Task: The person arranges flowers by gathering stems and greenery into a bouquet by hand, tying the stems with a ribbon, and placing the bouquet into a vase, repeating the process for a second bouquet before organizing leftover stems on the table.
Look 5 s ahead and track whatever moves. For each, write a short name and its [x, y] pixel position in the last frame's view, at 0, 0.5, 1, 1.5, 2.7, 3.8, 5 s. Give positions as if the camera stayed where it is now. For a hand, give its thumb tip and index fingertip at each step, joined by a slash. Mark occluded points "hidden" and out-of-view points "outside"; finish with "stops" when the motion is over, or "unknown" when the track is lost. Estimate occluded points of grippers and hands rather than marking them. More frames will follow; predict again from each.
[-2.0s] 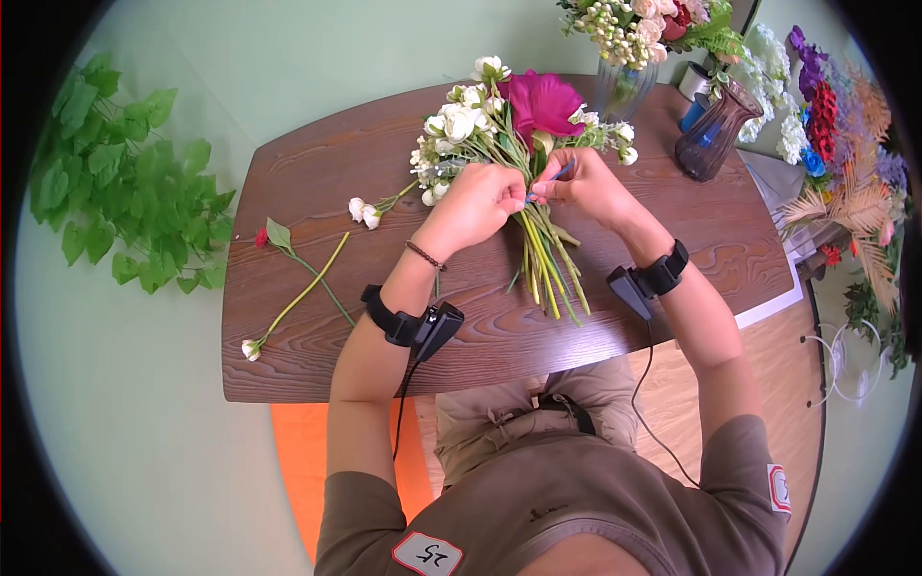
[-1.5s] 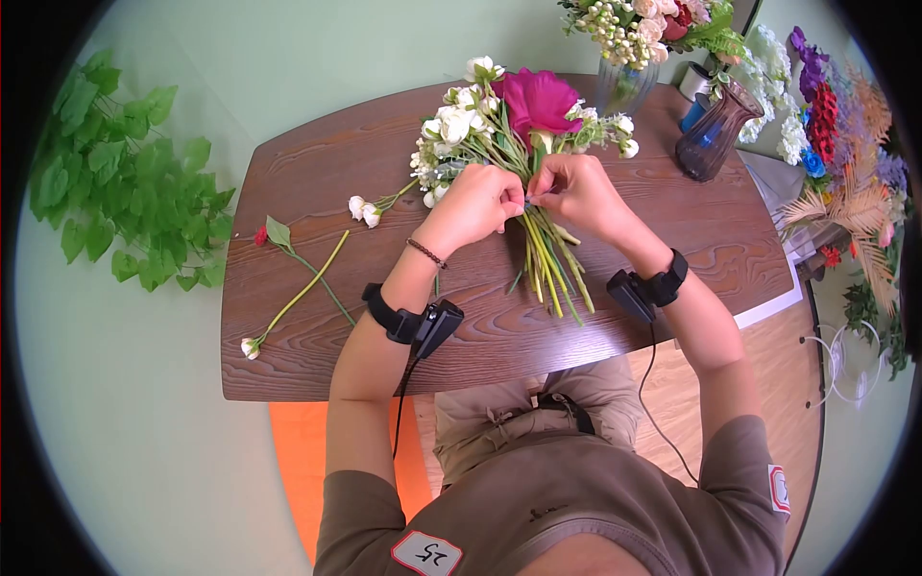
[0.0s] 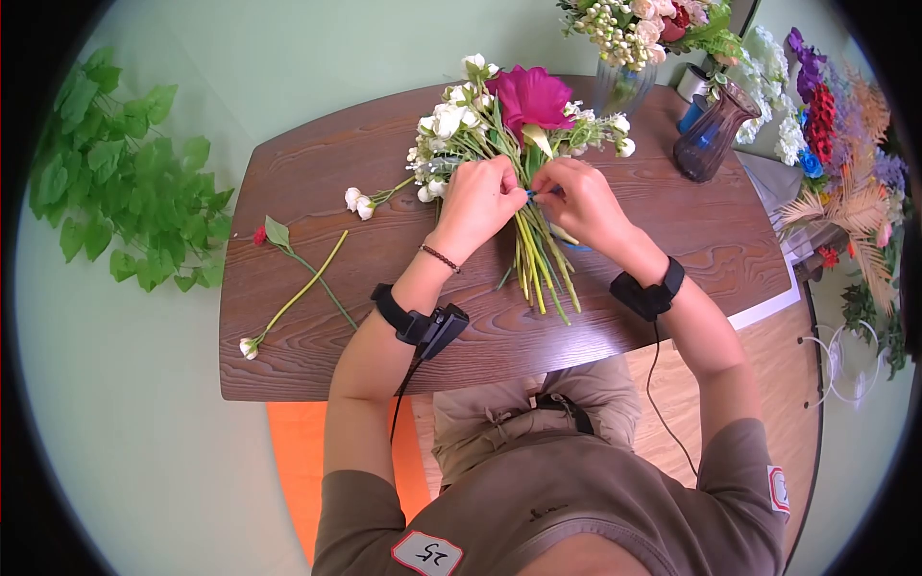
blue ribbon: [530, 194] [522, 202] [519, 207] [512, 202] [513, 202] [516, 198] [520, 194]
left hand: [515, 192]/[508, 188] [509, 195]/[506, 193] [492, 197]/[496, 198] [490, 195]/[490, 198] [509, 185]/[515, 165] [507, 195]/[509, 192] [513, 188]/[518, 183]
right hand: [548, 198]/[544, 186] [550, 200]/[545, 193] [552, 210]/[551, 205] [517, 197]/[528, 204] [520, 201]/[527, 200] [527, 200]/[534, 193] [534, 191]/[536, 186]

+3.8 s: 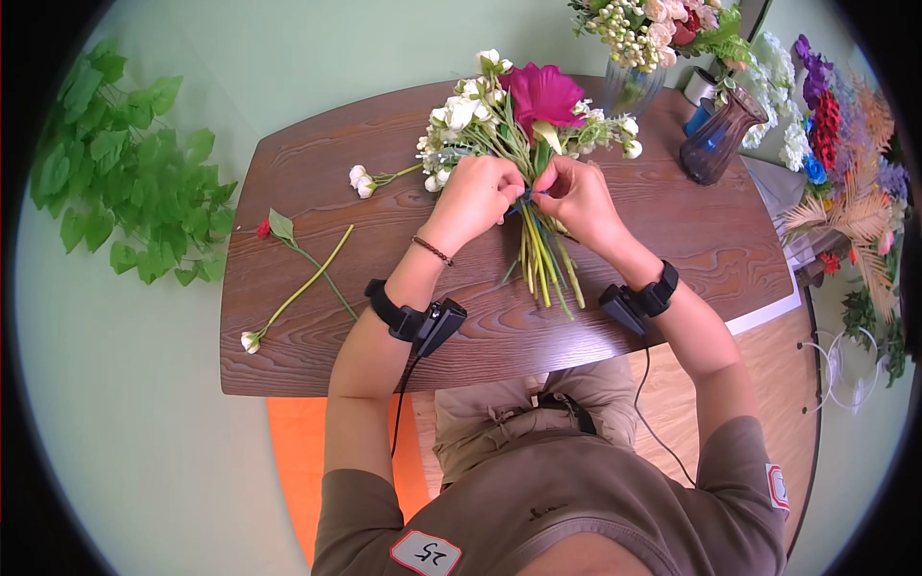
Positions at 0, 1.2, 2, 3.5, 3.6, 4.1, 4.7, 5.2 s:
bouquet of white and magenta flowers: [523, 141] [523, 137] [523, 142] [521, 143] [521, 141] [548, 112] [681, 122] [851, 156]
blue ribbon: [526, 196] [531, 192] [534, 195] [527, 202] [525, 198] [552, 190] hidden hidden
left hand: [518, 193]/[519, 190] [524, 185]/[529, 181] [526, 199]/[522, 191] [519, 183]/[512, 195] [521, 181]/[514, 194] [555, 201]/[550, 191] [594, 269]/[588, 236] [646, 222]/[639, 187]
right hand: [537, 198]/[544, 191] [545, 189]/[548, 184] [549, 193]/[546, 186] [526, 190]/[532, 194] [527, 192]/[533, 191] [558, 199]/[551, 172] [670, 205]/[666, 150] [824, 179]/[819, 170]

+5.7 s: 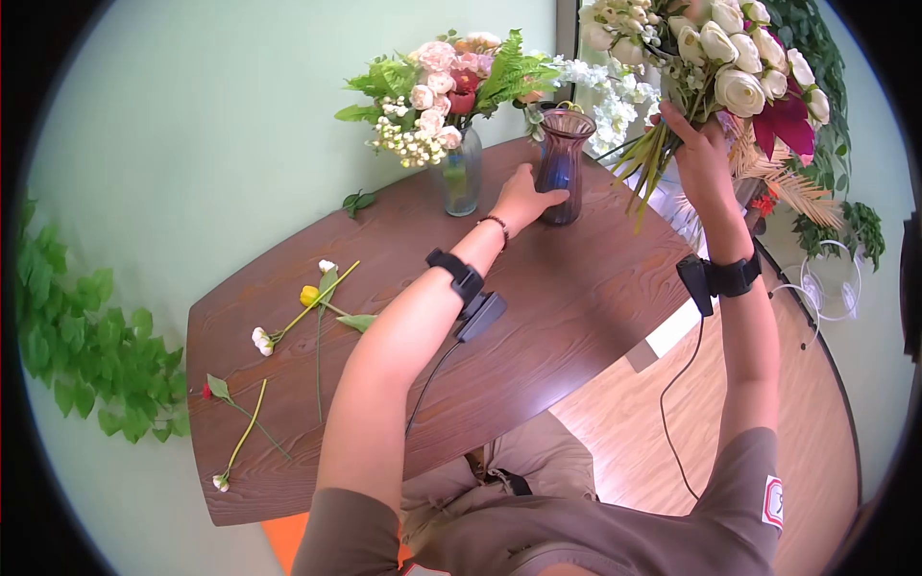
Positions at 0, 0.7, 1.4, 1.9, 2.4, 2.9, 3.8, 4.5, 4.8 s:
bouquet of white and magenta flowers: [706, 79] [700, 62] [698, 49] [657, 33] [646, 43] [631, 51] [627, 62] [599, 87] [601, 97]
purple ribbed glass vase: [560, 170] [569, 176] [584, 187] [584, 187] [584, 187] [584, 187] [584, 187] [584, 187] [587, 194]
left hand: [564, 195]/[529, 165] [580, 172]/[554, 152] [633, 138]/[589, 82] [631, 103]/[615, 93] [625, 117]/[615, 110] [615, 128]/[607, 115] [614, 137]/[589, 122] [599, 145]/[588, 128] [597, 148]/[595, 135]
right hand: [667, 107]/[670, 101] [666, 79]/[668, 78] [647, 50]/[648, 54] [626, 21]/[638, 11] [614, 43]/[624, 29] [610, 60]/[611, 66] [601, 79]/[598, 83] [589, 127]/[598, 112] [595, 137]/[592, 120]

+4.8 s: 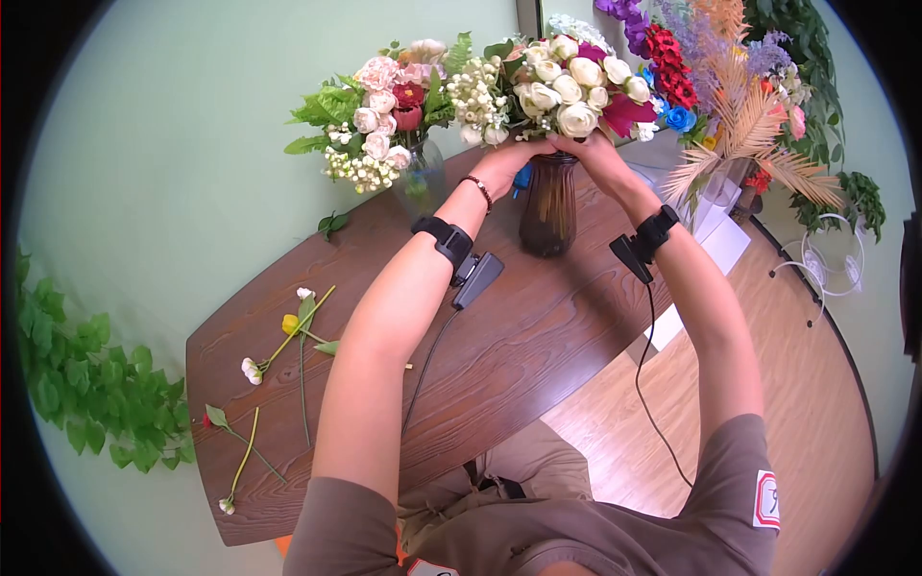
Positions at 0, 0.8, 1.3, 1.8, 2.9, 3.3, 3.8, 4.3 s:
purple ribbed glass vase: [549, 202] [548, 211] [542, 198] [507, 211] stops
stem with two white blooms: [288, 338] [288, 338] [288, 338] [288, 338] [288, 338] [288, 338] [303, 360] [312, 370]
left hand: [555, 150]/[555, 135] [558, 177]/[545, 156] [461, 259]/[452, 228] [274, 362]/[283, 353] [303, 380]/[303, 380] [282, 373]/[266, 357] [277, 375]/[275, 366] [274, 376]/[273, 362]
right hand: [551, 138]/[551, 118] [543, 186]/[554, 151] [537, 177]/[548, 146] [413, 273]/[423, 275] [354, 362]/[360, 340] [368, 361]/[372, 350] [353, 353]/[362, 352] [342, 348]/[346, 353]

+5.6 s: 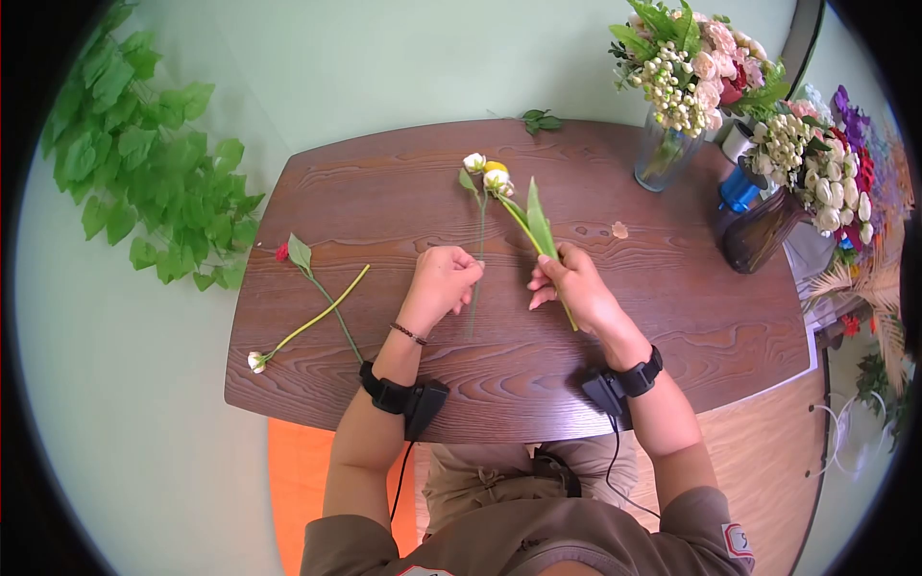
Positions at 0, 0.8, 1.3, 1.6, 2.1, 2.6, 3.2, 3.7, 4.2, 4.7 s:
yellow tulip with broad leaf: [534, 230] [558, 216] [556, 214] [554, 217] [539, 228] [568, 199] [565, 201] [547, 207] [507, 232] [564, 195]
stem with two white blooms: [527, 233] [545, 228] [547, 229] [545, 228] [530, 243] [557, 215] [557, 219] [535, 221] [501, 245] [553, 212]
white rosebud on dark green stem: [481, 238] [551, 222] [552, 223] [549, 225] [529, 232] [562, 204] [560, 207] [540, 211] [500, 237] [557, 200]
single white bloom on curved light green stem: [313, 320] [313, 320] [323, 312] [422, 175] [526, 240] [572, 221] [574, 225] [556, 232] [526, 260] [566, 223]
red rosebud on dark green stem: [326, 297] [326, 297] [326, 297] [326, 297] [326, 297] [326, 297] [333, 299] [430, 253] [491, 242] [548, 204]
left hand: [477, 268]/[472, 278] [379, 264]/[361, 252] [371, 248]/[369, 245] [481, 256]/[483, 246] [549, 326]/[557, 318] [348, 255]/[320, 247] [325, 268]/[305, 259] [393, 210]/[393, 204] [452, 207]/[452, 199] [449, 220]/[445, 207]
right hand: [543, 254]/[538, 255] [555, 249]/[554, 244] [558, 246]/[554, 241] [556, 245]/[547, 241] [541, 249]/[530, 245] [559, 240]/[562, 221] [559, 242]/[559, 225] [552, 250]/[543, 233] [528, 279]/[514, 259] [558, 235]/[554, 221]

